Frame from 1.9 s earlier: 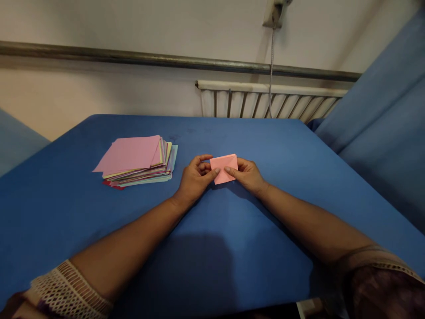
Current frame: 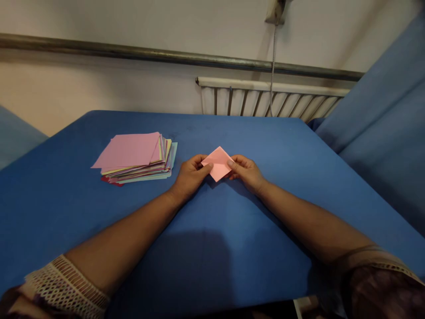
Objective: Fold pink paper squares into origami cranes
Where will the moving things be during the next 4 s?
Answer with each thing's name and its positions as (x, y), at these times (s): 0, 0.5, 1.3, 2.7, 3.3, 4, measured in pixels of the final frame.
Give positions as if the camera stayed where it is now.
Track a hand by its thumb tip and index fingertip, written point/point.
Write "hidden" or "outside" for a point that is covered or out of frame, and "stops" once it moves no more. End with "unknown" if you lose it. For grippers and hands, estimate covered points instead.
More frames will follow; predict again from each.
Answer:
folded pink origami paper: (218, 164) (223, 158) (221, 158) (217, 163) (220, 173) (219, 174)
left hand: (216, 165)/(213, 162) (220, 176)/(219, 153) (217, 171)/(217, 160) (216, 165)/(210, 166) (215, 178)/(213, 179) (214, 175)/(209, 177)
right hand: (225, 164)/(226, 165) (230, 159)/(233, 142) (230, 166)/(227, 163) (221, 169)/(227, 172) (226, 181)/(229, 180) (227, 178)/(221, 177)

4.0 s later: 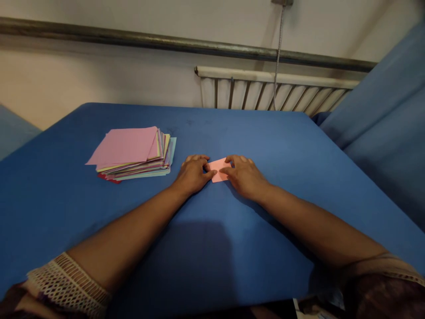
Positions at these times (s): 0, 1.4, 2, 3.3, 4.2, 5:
folded pink origami paper: (219, 170) (221, 169) (223, 171) (224, 175) (225, 179) (218, 175)
left hand: (215, 171)/(210, 173) (212, 173)/(219, 172) (220, 183)/(220, 177) (218, 178)/(220, 175) (223, 191)/(220, 189) (213, 183)/(212, 186)
right hand: (228, 175)/(222, 174) (232, 167)/(224, 164) (232, 172)/(228, 173) (228, 174)/(218, 166) (237, 187)/(228, 181) (233, 187)/(222, 180)

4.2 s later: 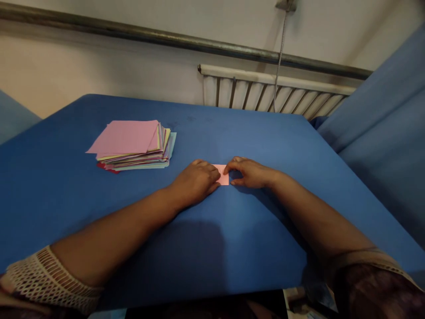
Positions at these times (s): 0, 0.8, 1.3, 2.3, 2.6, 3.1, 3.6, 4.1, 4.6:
folded pink origami paper: (222, 175) (215, 171) (214, 168) stops
left hand: (219, 186)/(217, 184) (210, 178)/(209, 181) (211, 183)/(213, 178) (209, 171)/(212, 169) (209, 177)/(214, 176) (209, 186)/(213, 182) (206, 188)/(210, 180) (210, 181)/(213, 178) (212, 177)/(212, 178)
right hand: (233, 183)/(224, 177) (229, 183)/(219, 175) (220, 177)/(219, 177) (221, 171)/(219, 171) (221, 177)/(215, 176) (227, 181)/(216, 176) (231, 182)/(220, 180) (230, 177)/(222, 178) (226, 175)/(221, 169)

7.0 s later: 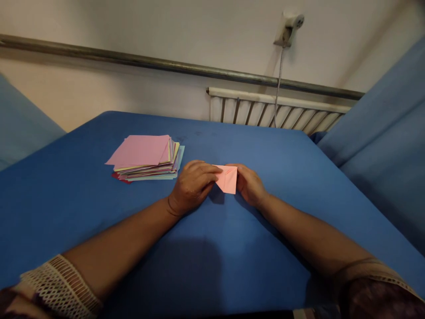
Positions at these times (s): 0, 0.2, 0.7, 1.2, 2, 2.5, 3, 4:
folded pink origami paper: (227, 178) (225, 180) (223, 172) (221, 175) (216, 179) (222, 171) stops
left hand: (215, 181)/(219, 183) (215, 179)/(217, 182) (221, 177)/(218, 163) (220, 177)/(219, 163) (214, 167)/(214, 176) (217, 171)/(213, 164) (217, 174)/(213, 170) (216, 173)/(215, 165)
right hand: (235, 166)/(224, 169) (231, 169)/(225, 179) (229, 169)/(227, 177) (228, 172)/(226, 178) (221, 186)/(220, 185) (228, 173)/(227, 174) (228, 173)/(226, 174) (227, 175)/(224, 175)

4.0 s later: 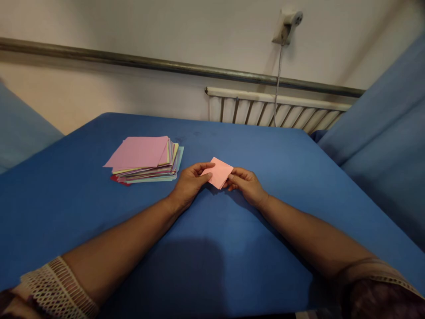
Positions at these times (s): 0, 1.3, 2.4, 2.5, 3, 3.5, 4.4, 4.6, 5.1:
folded pink origami paper: (218, 173) (218, 174) (217, 174) (217, 174) (224, 178) (226, 177) (220, 182) stops
left hand: (215, 174)/(214, 166) (213, 174)/(214, 168) (213, 172)/(213, 166) (213, 173)/(213, 167) (221, 179)/(220, 171) (229, 190)/(221, 171) (216, 178)/(215, 175) (214, 178)/(212, 179) (213, 181)/(214, 178)
right hand: (227, 176)/(223, 175) (222, 180)/(220, 175) (227, 178)/(224, 176) (227, 177)/(224, 176) (224, 181)/(226, 180) (226, 180)/(229, 182) (227, 183)/(222, 164) (227, 184)/(220, 170) (229, 180)/(221, 178)

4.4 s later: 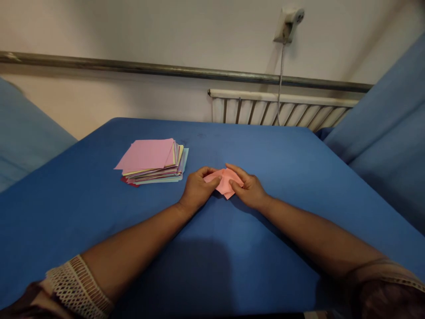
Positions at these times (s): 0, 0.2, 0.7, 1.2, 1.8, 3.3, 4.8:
folded pink origami paper: (225, 182) (226, 184) (226, 182) (228, 184) (230, 176) (233, 170) (229, 177)
left hand: (221, 177)/(219, 175) (219, 178)/(217, 178) (218, 181)/(219, 178) (224, 183)/(223, 178) (226, 178)/(220, 179) (226, 175)/(223, 175) (229, 183)/(223, 164)
right hand: (231, 183)/(226, 164) (232, 184)/(224, 170) (234, 180)/(225, 178) (234, 183)/(228, 183) (226, 180)/(228, 182) (238, 167)/(238, 173) (235, 168)/(238, 175)

